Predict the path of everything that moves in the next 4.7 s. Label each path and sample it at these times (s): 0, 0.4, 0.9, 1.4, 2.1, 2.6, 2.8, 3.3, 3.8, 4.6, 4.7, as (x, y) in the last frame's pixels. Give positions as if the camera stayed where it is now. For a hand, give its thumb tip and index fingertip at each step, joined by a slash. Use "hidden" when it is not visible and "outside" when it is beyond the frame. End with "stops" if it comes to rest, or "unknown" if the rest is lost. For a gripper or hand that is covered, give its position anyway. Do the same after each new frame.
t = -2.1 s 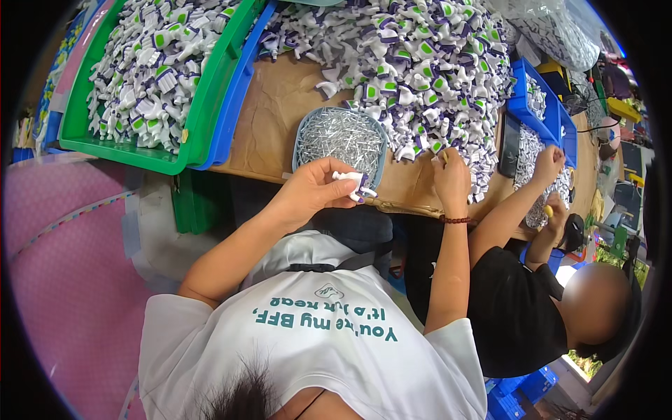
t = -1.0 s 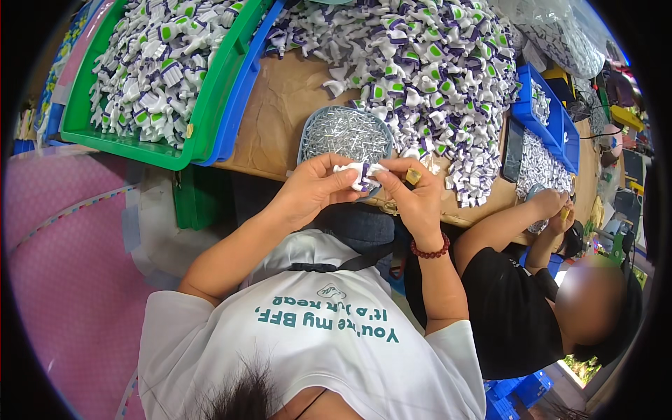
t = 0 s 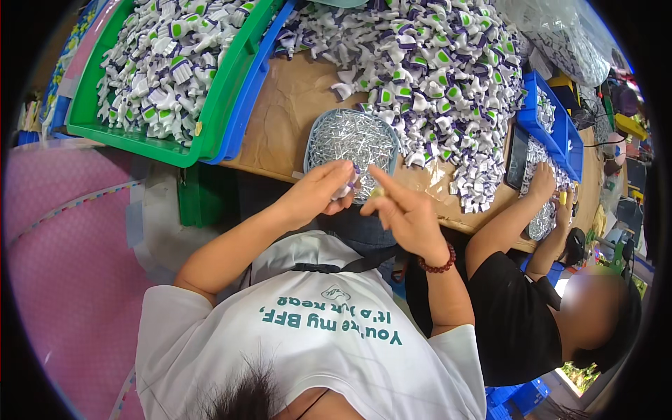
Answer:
white and purple toy hand: (348, 181) (353, 201) (356, 185) hidden hidden hidden hidden hidden hidden hidden hidden
white and purple toy hand: (344, 90) (344, 90) (344, 90) (344, 90) (331, 130) (354, 165) (355, 168) (345, 159) (354, 168) (363, 175) (362, 174)
left hand: (349, 165)/(356, 187) (353, 180)/(362, 201) (352, 164)/(356, 189) (343, 76)/(338, 63) (337, 145)/(336, 124) (352, 167)/(354, 157) (360, 176)/(359, 162) (346, 160)/(354, 151) (352, 168)/(360, 158) (358, 174)/(362, 169) (357, 174)/(362, 169)
right hand: (377, 203)/(376, 164) (361, 219)/(358, 182) (356, 196)/(357, 166) (394, 173)/(395, 162) (382, 175)/(383, 170) (371, 184)/(373, 178) (371, 184)/(374, 179) (423, 164)/(424, 160) (410, 155)/(411, 144) (385, 179)/(383, 169) (384, 179)/(382, 170)

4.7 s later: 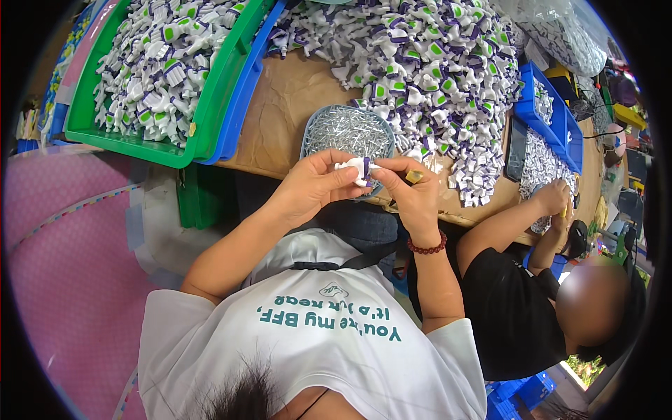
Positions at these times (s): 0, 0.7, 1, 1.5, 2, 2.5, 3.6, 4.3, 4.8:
white and purple toy hand: (358, 170) (358, 179) (355, 179) (356, 184) (353, 190) (358, 185) (360, 184) (360, 178) (361, 179)
small white toy finger: (374, 166) (371, 181) hidden hidden hidden hidden (376, 191) (376, 185) (373, 186)
small white toy finger: hidden hidden hidden hidden hidden hidden hidden (393, 166) (377, 172)
left hand: (352, 169)/(358, 165) (351, 171)/(358, 171) (350, 177)/(356, 172) (354, 202)/(363, 191) (349, 209)/(356, 202) (358, 200)/(361, 194) (357, 188)/(364, 172) (354, 172)/(362, 169) (352, 173)/(360, 170)
right hand: (380, 174)/(378, 165) (377, 190)/(379, 180) (374, 194)/(374, 184) (374, 196)/(371, 186) (374, 201)/(370, 191) (378, 196)/(376, 186) (431, 190)/(436, 184) (402, 172)/(399, 158) (386, 179)/(384, 169)

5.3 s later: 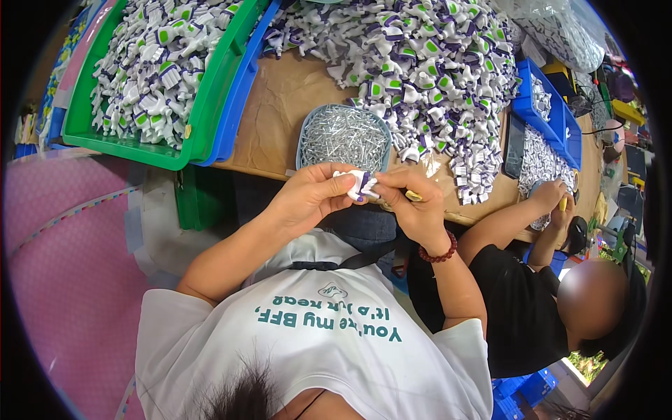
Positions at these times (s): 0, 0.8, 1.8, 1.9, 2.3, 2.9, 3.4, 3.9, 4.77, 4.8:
white and purple toy hand: (359, 185) (343, 175) (338, 198) (338, 195) hidden hidden hidden hidden hidden hidden
white and purple toy hand: hidden hidden hidden hidden hidden hidden (326, 60) (296, 100) (347, 158) (347, 158)
left hand: (349, 177)/(358, 175) (344, 177)/(351, 187) (337, 190)/(343, 203) (338, 184)/(344, 202) outside (332, 82)/(339, 64) (323, 67)/(326, 58) (275, 99)/(292, 99) (344, 159)/(351, 147) (344, 158)/(351, 146)
right hand: (381, 188)/(379, 180) (377, 186)/(373, 153) (342, 217)/(334, 184) (344, 213)/(336, 182) (368, 178)/(361, 157) (385, 185)/(382, 171) (385, 172)/(384, 162) (381, 163)/(374, 154) (377, 161)/(379, 159) (376, 160)/(378, 159)

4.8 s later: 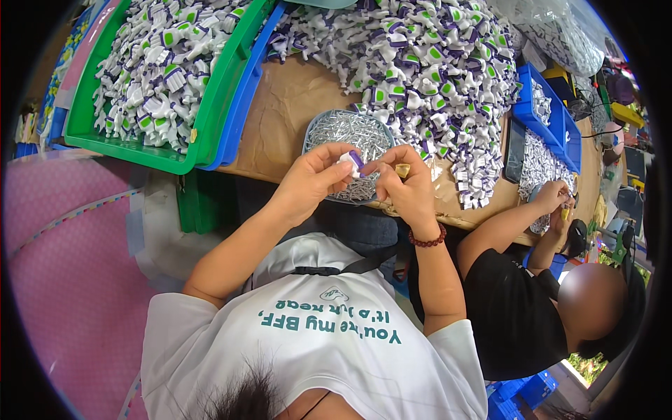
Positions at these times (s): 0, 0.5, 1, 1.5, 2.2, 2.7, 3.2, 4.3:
white and purple toy hand: (352, 164) (348, 157) (346, 156) (349, 164) (347, 161) (359, 169) (355, 177) (352, 185)
left hand: (348, 164)/(355, 152) (346, 158)/(352, 147) (345, 160)/(349, 148) (352, 171)/(355, 159) (347, 164)/(350, 153) (356, 169)/(359, 163) (351, 174)/(358, 172) (355, 201)/(360, 190)
right hand: (380, 166)/(382, 164) (375, 168)/(377, 165) (368, 176)/(371, 162) (366, 176)/(376, 159) (412, 150)/(414, 142) (383, 174)/(380, 164) (388, 188)/(377, 175) (383, 201)/(372, 186)

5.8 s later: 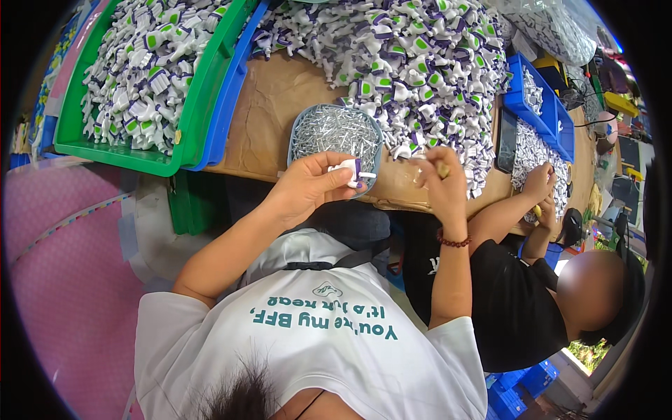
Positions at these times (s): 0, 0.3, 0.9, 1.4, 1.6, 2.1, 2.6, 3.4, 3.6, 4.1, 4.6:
white and purple toy hand: (349, 172) (348, 173) (348, 175) (346, 183) (342, 181) (340, 185) (341, 203) hidden hidden hidden hidden
left hand: (347, 171)/(356, 164) (347, 170)/(356, 165) (345, 173)/(350, 166) (352, 190)/(350, 179) (351, 186)/(351, 174) (340, 168)/(350, 192) (341, 189)/(344, 216) (200, 36)/(239, 21) (284, 50)/(292, 38) (330, 69)/(324, 53) (274, 77)/(284, 71)
right hand: (421, 164)/(423, 158) (376, 165)/(375, 156) (372, 176)/(370, 168) (369, 181)/(366, 175) (365, 181)/(361, 171) (347, 217)/(351, 163) (340, 227)/(337, 179) (367, 178)/(356, 167) (370, 178)/(358, 164) (391, 167)/(386, 148) (367, 153)/(367, 146)

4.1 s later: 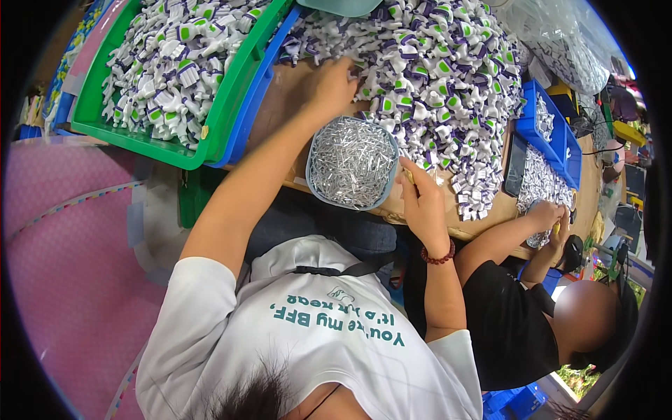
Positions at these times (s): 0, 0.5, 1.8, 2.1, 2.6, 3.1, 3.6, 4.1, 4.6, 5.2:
white and purple toy hand: hidden (308, 92) (352, 174) (352, 178) (343, 171) (350, 175) (368, 177) (369, 184) (367, 187) (365, 189)
small white toy finger: hidden hidden hidden hidden hidden hidden (385, 177) (383, 182) (376, 191) (379, 197)
left hand: (355, 82)/(350, 66) (304, 85)/(314, 80) (350, 178)/(357, 165) (356, 185)/(361, 171) (345, 174)/(353, 163) (351, 178)/(354, 168) (362, 176)/(367, 171) (362, 180)/(368, 177) (358, 180)/(367, 183) (361, 188)/(366, 181)
right hand: (405, 183)/(402, 165) (383, 168)/(384, 161) (373, 188)/(374, 183) (369, 189)/(373, 183) (407, 176)/(408, 171) (414, 167)/(419, 166) (396, 180)/(393, 171) (392, 184)/(389, 180) (384, 198)/(385, 192) (472, 183)/(479, 177)

